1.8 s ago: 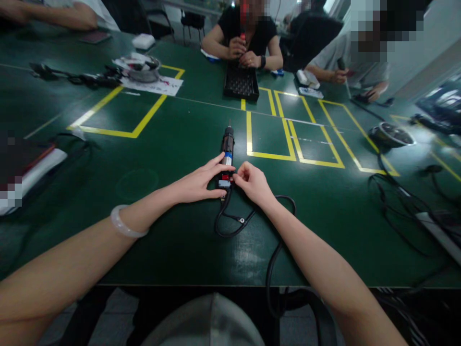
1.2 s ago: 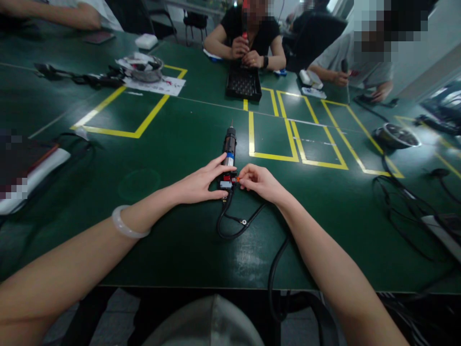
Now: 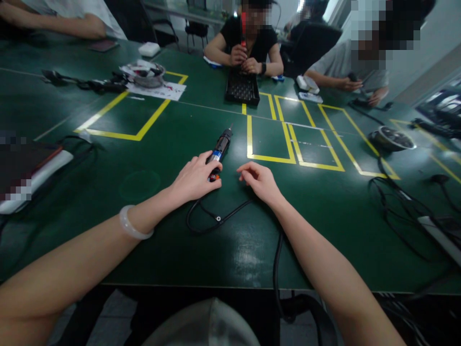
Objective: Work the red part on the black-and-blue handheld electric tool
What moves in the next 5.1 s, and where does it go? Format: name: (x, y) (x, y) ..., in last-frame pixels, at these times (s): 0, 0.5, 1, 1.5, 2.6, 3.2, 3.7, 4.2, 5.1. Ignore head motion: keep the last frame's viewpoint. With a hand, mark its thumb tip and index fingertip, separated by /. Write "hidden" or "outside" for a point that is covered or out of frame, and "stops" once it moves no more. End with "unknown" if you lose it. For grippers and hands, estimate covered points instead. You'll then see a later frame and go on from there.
black-and-blue corded electric screwdriver: (218, 157) (159, 132) (124, 119) (143, 131) (229, 161) (225, 161) stops
left hand: (220, 182)/(220, 171) (166, 152)/(164, 144) (145, 140)/(133, 130) (162, 147)/(156, 142) (234, 186)/(234, 164) (228, 187)/(229, 167) (227, 189)/(230, 167) (228, 188)/(230, 168) (226, 187)/(229, 171)
right hand: (243, 173)/(237, 173) (245, 172)/(240, 172) (244, 173)/(240, 174) (242, 174)/(238, 174) (233, 181)/(233, 175) (235, 181)/(236, 177) (231, 181)/(231, 178) (227, 181)/(231, 179) (226, 181)/(228, 180)

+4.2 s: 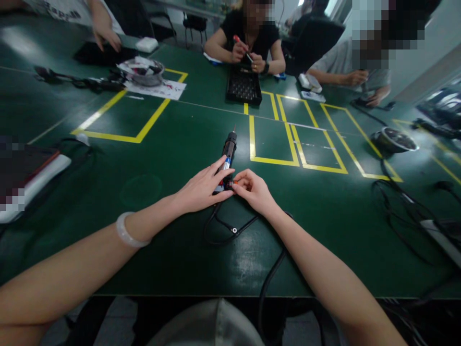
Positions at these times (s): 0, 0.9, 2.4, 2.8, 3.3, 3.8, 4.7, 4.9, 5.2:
black-and-blue corded electric screwdriver: (228, 163) (227, 163) (132, 121) (119, 116) (134, 126) (212, 161) (228, 166) stops
left hand: (232, 193)/(233, 171) (230, 192)/(233, 175) (149, 131)/(137, 127) (141, 135)/(127, 121) (152, 140)/(144, 132) (225, 182)/(219, 172) (231, 205)/(235, 179) (234, 204)/(235, 180) (239, 204)/(235, 181)
right hand: (232, 186)/(235, 184) (231, 186)/(232, 184) (249, 174)/(246, 175) (247, 176)/(243, 177) (244, 177)/(240, 179) (236, 181)/(235, 180) (235, 185)/(235, 185) (235, 185)/(238, 185) (235, 186)/(239, 186)

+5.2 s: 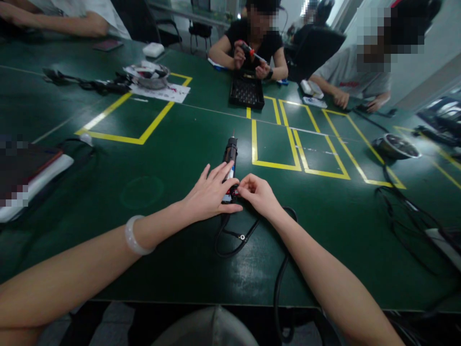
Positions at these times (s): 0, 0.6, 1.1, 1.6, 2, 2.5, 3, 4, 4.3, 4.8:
black-and-blue corded electric screwdriver: (229, 170) (229, 170) (228, 169) (228, 169) (219, 163) (150, 134) (127, 126) (230, 166) stops
left hand: (240, 208)/(236, 184) (240, 206)/(237, 184) (239, 203)/(237, 184) (234, 195)/(231, 187) (221, 190)/(219, 183) (163, 152)/(157, 148) (146, 142)/(137, 133) (241, 185)/(234, 176) (244, 191)/(238, 177) (240, 196)/(240, 178)
right hand: (237, 189)/(241, 190) (236, 191)/(241, 191) (237, 189)/(240, 192) (239, 194)/(233, 190) (250, 183)/(246, 180) (253, 179)/(249, 179) (251, 181)/(247, 181) (239, 185)/(240, 184) (241, 188)/(241, 185) (240, 187)/(243, 187)

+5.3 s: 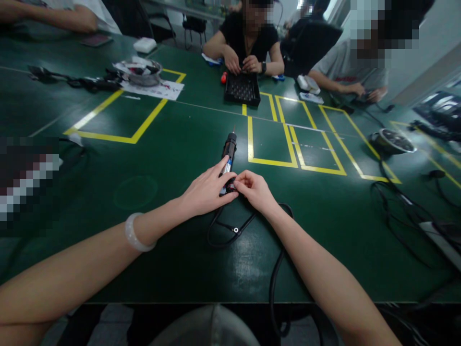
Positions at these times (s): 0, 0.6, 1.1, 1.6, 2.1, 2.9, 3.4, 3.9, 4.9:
black-and-blue corded electric screwdriver: (227, 164) (228, 165) (228, 165) (228, 165) (223, 163) (129, 127) (121, 123) (121, 122) (225, 157)
left hand: (236, 193)/(236, 178) (235, 192)/(235, 179) (235, 192)/(235, 179) (235, 191)/(234, 180) (226, 190)/(226, 181) (145, 140)/(139, 139) (144, 136)/(133, 128) (144, 141)/(130, 129) (234, 174)/(229, 168)
right hand: (234, 184)/(237, 185) (233, 184)/(237, 185) (232, 184)/(237, 186) (235, 182)/(236, 187) (241, 180)/(237, 182) (248, 176)/(245, 179) (241, 179)/(237, 183) (237, 179)/(234, 183) (231, 172)/(234, 175)

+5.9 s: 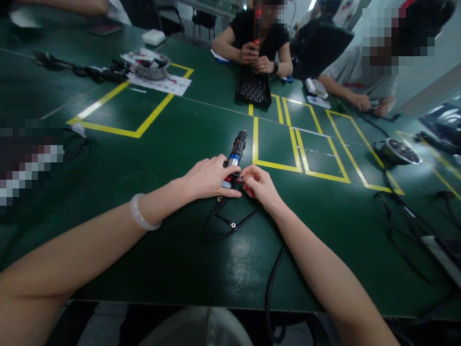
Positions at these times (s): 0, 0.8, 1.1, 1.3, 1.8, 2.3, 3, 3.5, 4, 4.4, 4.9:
black-and-blue corded electric screwdriver: (233, 162) (229, 160) (229, 160) (229, 160) (229, 160) (229, 160) (228, 160) (228, 160) (227, 159) (192, 147) (130, 119)
left hand: (240, 194)/(237, 171) (241, 190)/(235, 169) (240, 190)/(235, 168) (241, 189)/(234, 168) (240, 188)/(235, 169) (239, 188)/(235, 168) (237, 186)/(234, 169) (238, 181)/(234, 168) (235, 182)/(232, 166) (200, 167)/(199, 152) (144, 136)/(138, 123)
right hand: (244, 180)/(243, 178) (240, 183)/(240, 180) (239, 180)/(241, 178) (239, 181)/(241, 179) (240, 182)/(241, 180) (239, 183)/(240, 181) (238, 181)/(237, 175) (229, 192)/(226, 173) (240, 175)/(235, 168) (244, 172)/(240, 173) (243, 174)/(239, 175)

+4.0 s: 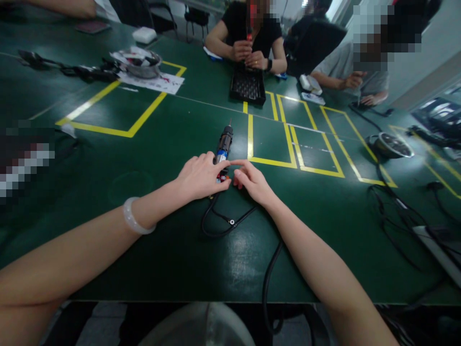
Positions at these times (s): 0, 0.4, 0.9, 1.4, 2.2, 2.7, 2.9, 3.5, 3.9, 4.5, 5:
black-and-blue corded electric screwdriver: (222, 157) (187, 146) (122, 118) (156, 132) (217, 155) (225, 160) stops
left hand: (231, 179)/(227, 163) (195, 165)/(194, 150) (137, 136)/(131, 123) unknown
right hand: (235, 171)/(230, 165) (239, 169)/(235, 170) (238, 171)/(234, 172) (236, 173)/(232, 174) (230, 177)/(231, 173) (232, 180)/(234, 179) stops

